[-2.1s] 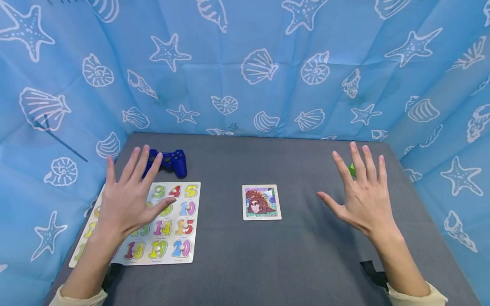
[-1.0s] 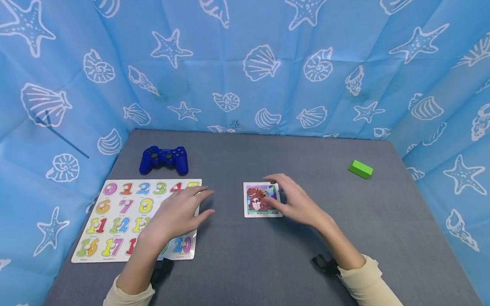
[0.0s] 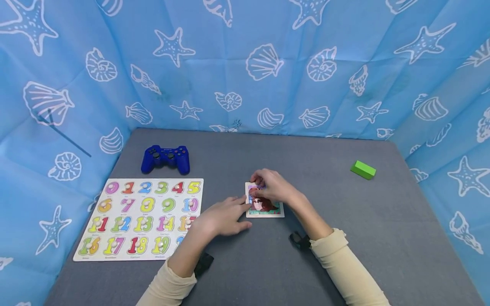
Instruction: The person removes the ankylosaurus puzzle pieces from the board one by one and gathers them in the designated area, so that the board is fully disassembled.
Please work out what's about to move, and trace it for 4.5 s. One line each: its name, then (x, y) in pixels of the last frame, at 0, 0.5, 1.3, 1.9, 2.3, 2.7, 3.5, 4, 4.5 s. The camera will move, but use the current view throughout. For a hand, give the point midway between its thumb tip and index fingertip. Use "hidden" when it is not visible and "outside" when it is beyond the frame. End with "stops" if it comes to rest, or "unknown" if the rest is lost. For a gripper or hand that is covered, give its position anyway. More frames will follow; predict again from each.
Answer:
purple and red corner puzzle piece: (253, 190) (253, 190) (253, 189) (253, 189) (254, 189) (254, 189) (265, 184) (288, 180) (294, 181)
right hand: (256, 189) (258, 192) (259, 191) (256, 190) (257, 191) (258, 190) (270, 185) (294, 180) (300, 179)

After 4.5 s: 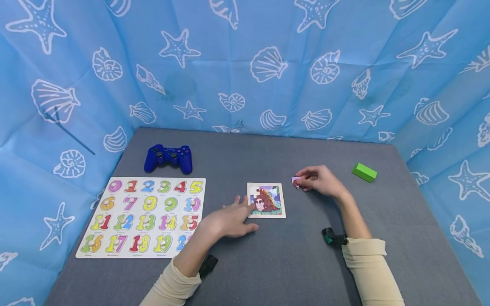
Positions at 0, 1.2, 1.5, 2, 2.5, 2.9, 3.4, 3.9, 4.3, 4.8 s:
pink and red edge puzzle piece: (265, 190) (265, 190) (264, 189) (264, 188) (265, 188) (268, 187) (283, 184) (302, 181) (312, 180) (309, 180)
right hand: (302, 180) (269, 189) (264, 192) (263, 192) (266, 191) (268, 189) (283, 185) (304, 181) (313, 180) (310, 180)

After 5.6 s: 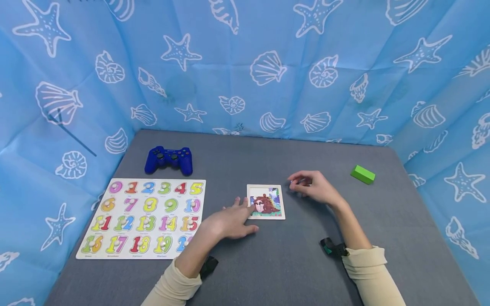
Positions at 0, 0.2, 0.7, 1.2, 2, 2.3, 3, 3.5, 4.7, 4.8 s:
white and green corner puzzle piece: (274, 192) (274, 192) (274, 192) (274, 191) (272, 190) (282, 188) (315, 183) (322, 184) stops
right hand: (295, 185) (286, 188) (277, 195) (276, 196) (276, 192) (285, 189) (318, 184) (326, 184) (279, 193) (275, 195)

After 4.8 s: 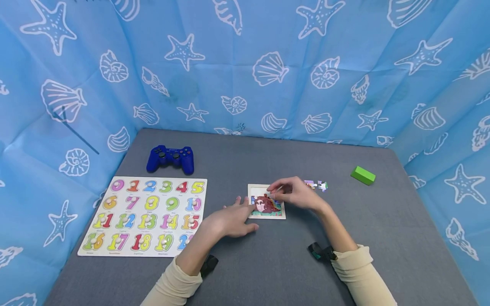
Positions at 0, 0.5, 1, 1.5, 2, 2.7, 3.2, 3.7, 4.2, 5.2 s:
dinosaur face puzzle piece: (257, 201) (257, 201) (255, 200) (256, 200) (258, 198) (290, 197) (297, 196) (297, 197) hidden hidden
right hand: (276, 194) (261, 199) (260, 201) (259, 200) (263, 198) (294, 194) (301, 196) (301, 195) (286, 197) (270, 200)

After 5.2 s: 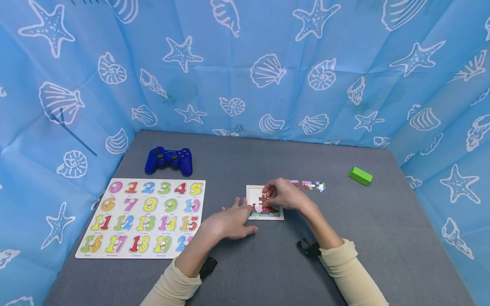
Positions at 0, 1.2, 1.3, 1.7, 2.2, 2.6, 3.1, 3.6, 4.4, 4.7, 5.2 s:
red dinosaur body puzzle piece: (264, 201) (265, 200) (265, 200) (264, 200) (267, 199) (274, 199) (298, 198) (309, 198) stops
right hand: (268, 201) (270, 200) (271, 201) (269, 200) (273, 198) (280, 200) (301, 196) (312, 194) (305, 195) (289, 198) (276, 202)

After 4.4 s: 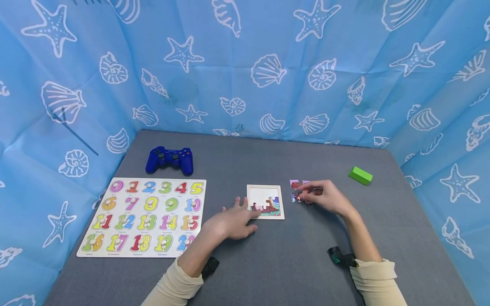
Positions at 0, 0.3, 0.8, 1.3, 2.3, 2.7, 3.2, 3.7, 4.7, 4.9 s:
blue and purple edge puzzle piece: (274, 201) (274, 201) (274, 201) (273, 201) (275, 200) (288, 199) (316, 196) (322, 198) stops
right hand: (305, 195) (289, 198) (276, 201) (277, 203) (279, 203) (289, 200) (317, 197) (324, 199) (309, 200) (299, 201)

